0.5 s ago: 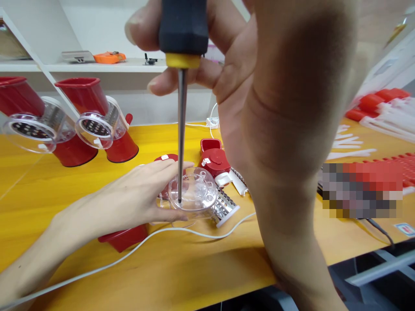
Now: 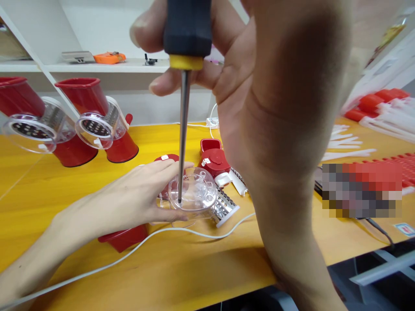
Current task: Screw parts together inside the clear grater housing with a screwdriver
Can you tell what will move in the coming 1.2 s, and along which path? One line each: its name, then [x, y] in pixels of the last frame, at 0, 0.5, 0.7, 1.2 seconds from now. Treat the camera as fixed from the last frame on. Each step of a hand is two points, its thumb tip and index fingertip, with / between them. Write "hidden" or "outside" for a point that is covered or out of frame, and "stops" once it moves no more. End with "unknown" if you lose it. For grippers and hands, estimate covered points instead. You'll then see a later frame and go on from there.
black and yellow screwdriver: hidden [270, 32] [263, 72] [247, 87]
clear plastic grater housing: [191, 192] [186, 195] [179, 201] [176, 205]
left hand: [191, 215]/[193, 174] [182, 216]/[191, 175] [163, 217]/[189, 173] [176, 230]/[194, 178]

